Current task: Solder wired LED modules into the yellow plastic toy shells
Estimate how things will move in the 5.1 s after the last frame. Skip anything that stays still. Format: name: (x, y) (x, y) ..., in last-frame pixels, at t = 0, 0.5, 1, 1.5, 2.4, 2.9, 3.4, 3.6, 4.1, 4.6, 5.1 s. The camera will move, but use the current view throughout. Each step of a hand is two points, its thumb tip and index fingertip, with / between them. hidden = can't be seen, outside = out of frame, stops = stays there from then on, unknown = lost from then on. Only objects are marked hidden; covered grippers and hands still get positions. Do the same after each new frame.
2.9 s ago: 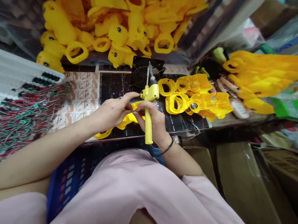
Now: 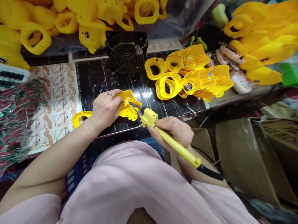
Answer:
yellow soldering gun: (150, 119) (149, 118) (159, 114) (164, 114) (167, 114) (165, 112) (149, 120) (145, 119) (149, 118) (160, 116) (141, 124)
right hand: (148, 126)/(154, 127) (146, 125)/(153, 129) (158, 122)/(165, 119) (163, 121)/(171, 121) (160, 123)/(172, 111) (162, 121)/(178, 103) (147, 128)/(154, 133) (143, 128)/(151, 131) (147, 128)/(156, 132) (154, 132)/(169, 117) (142, 130)/(139, 119)

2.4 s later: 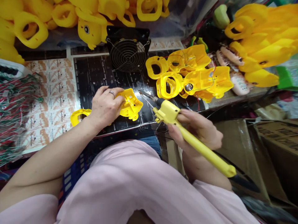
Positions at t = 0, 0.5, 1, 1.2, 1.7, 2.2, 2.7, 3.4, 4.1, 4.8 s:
yellow soldering gun: (169, 114) (166, 112) (150, 120) (146, 119) (150, 118) (161, 116) (142, 124) (162, 117) (252, 86) (213, 82)
yellow plastic toy shell: (122, 106) (122, 106) (120, 107) (121, 107) (122, 107) (122, 107) (122, 107) (122, 106) (187, 77) (189, 63)
left hand: (122, 100)/(122, 102) (121, 100)/(122, 103) (117, 103)/(120, 103) (118, 102)/(119, 103) (119, 103)/(120, 105) (118, 102)/(119, 104) (119, 103)/(121, 104) (118, 103)/(120, 104) (80, 94)/(84, 92) (20, 24)/outside
right hand: (161, 123)/(174, 111) (163, 121)/(180, 103) (148, 128)/(155, 133) (144, 128)/(151, 131) (148, 128)/(157, 132) (155, 132)/(171, 117) (143, 130)/(141, 119) (153, 134)/(163, 107) (202, 93)/(215, 91) unknown

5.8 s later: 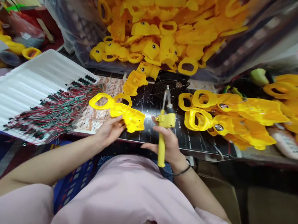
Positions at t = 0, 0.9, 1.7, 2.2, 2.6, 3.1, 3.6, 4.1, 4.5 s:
yellow soldering gun: (166, 121) (181, 130) (187, 126) (184, 123) (170, 111) (179, 107) (179, 109) (185, 107) (184, 108)
yellow plastic toy shell: (121, 111) (154, 126) (145, 125) stops
yellow plastic toy shell: (132, 86) (136, 102) (133, 99) stops
wired LED module: hidden hidden hidden (25, 97) (123, 101) (148, 110) (150, 113) (153, 110) (164, 111)
left hand: (125, 117)/(127, 112) (121, 108)/(134, 106) (62, 107)/(66, 106) outside (121, 98)/(125, 97) (142, 103)/(141, 103) (149, 106)/(150, 104) (152, 115)/(157, 109) (167, 105)/(163, 110)
right hand: (140, 141)/(150, 128) (171, 140)/(167, 136) (168, 133)/(172, 125) (168, 131)/(169, 128) (154, 125)/(154, 120) (158, 118)/(162, 115) (156, 119)/(163, 116) (160, 115)/(169, 113) (161, 117)/(170, 114)

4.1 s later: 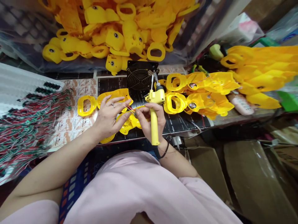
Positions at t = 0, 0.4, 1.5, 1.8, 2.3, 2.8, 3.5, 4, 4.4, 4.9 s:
yellow soldering gun: (156, 98) (156, 99) (183, 108) (180, 128) (165, 130) (165, 129) (177, 126) (169, 131) (167, 130) (184, 124)
yellow plastic toy shell: (127, 123) (127, 123) (136, 119) (140, 119) stops
wired LED module: (129, 108) (138, 107) hidden hidden hidden hidden hidden hidden hidden hidden
left hand: (129, 114)/(134, 105) (137, 101)/(137, 105) (134, 114)/(134, 117) (138, 111)/(139, 114) (139, 111)/(140, 113) (140, 111)/(139, 113) (139, 110)/(140, 114) (140, 113)/(139, 117) stops
right hand: (136, 112)/(144, 107) (137, 113)/(144, 108) (167, 130)/(173, 112) (180, 136)/(191, 126) (163, 136)/(169, 140) (165, 136)/(171, 141) (176, 133)/(184, 133) (168, 137)/(175, 143) (167, 137)/(174, 141) (172, 142)/(190, 119)

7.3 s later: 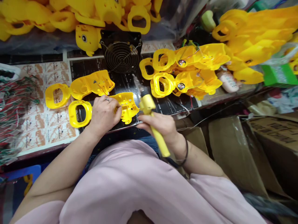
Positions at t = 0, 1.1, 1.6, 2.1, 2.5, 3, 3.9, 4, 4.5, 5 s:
yellow soldering gun: (148, 106) hidden (158, 94) (150, 96) (150, 97) (118, 69) (156, 85) (157, 86) (162, 86) (157, 88)
yellow plastic toy shell: (117, 106) (202, 46) stops
yellow plastic toy shell: (83, 87) (109, 104) stops
wired LED module: hidden hidden hidden outside outside (101, 102) (119, 96) (122, 96) (127, 95) (127, 101)
left hand: (118, 106)/(118, 109) (90, 118)/(91, 105) outside/(0, 98) outside outside (84, 95)/(88, 97) (107, 95)/(111, 96) (108, 97)/(111, 95) (121, 98)/(124, 99) (129, 101)/(125, 103)

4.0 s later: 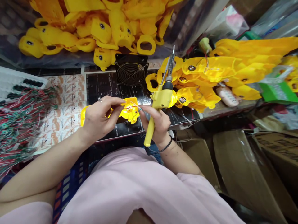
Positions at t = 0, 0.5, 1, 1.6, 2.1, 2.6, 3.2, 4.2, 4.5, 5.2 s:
yellow soldering gun: (162, 100) (166, 100) (162, 101) (152, 92) (163, 74) (171, 92) (156, 120) (143, 123) (159, 121) (156, 120)
wired LED module: (132, 106) (136, 105) (135, 110) (128, 108) (127, 101) (111, 107) hidden hidden hidden hidden
left hand: (121, 106)/(123, 105) (131, 107)/(132, 108) (138, 110)/(134, 111) (138, 106)/(128, 107) (138, 104)/(127, 105) (118, 94)/(110, 97) (123, 108)/(124, 109) (124, 107)/(124, 109) (124, 107)/(124, 110) (124, 106)/(124, 107)
right hand: (140, 112)/(140, 109) (142, 112)/(144, 110) (140, 116)/(142, 115) (132, 114)/(135, 111) (130, 101)/(140, 94) (147, 111)/(152, 111) (157, 128)/(163, 117) (143, 129)/(146, 132) (156, 129)/(161, 131) (154, 126)/(159, 124)

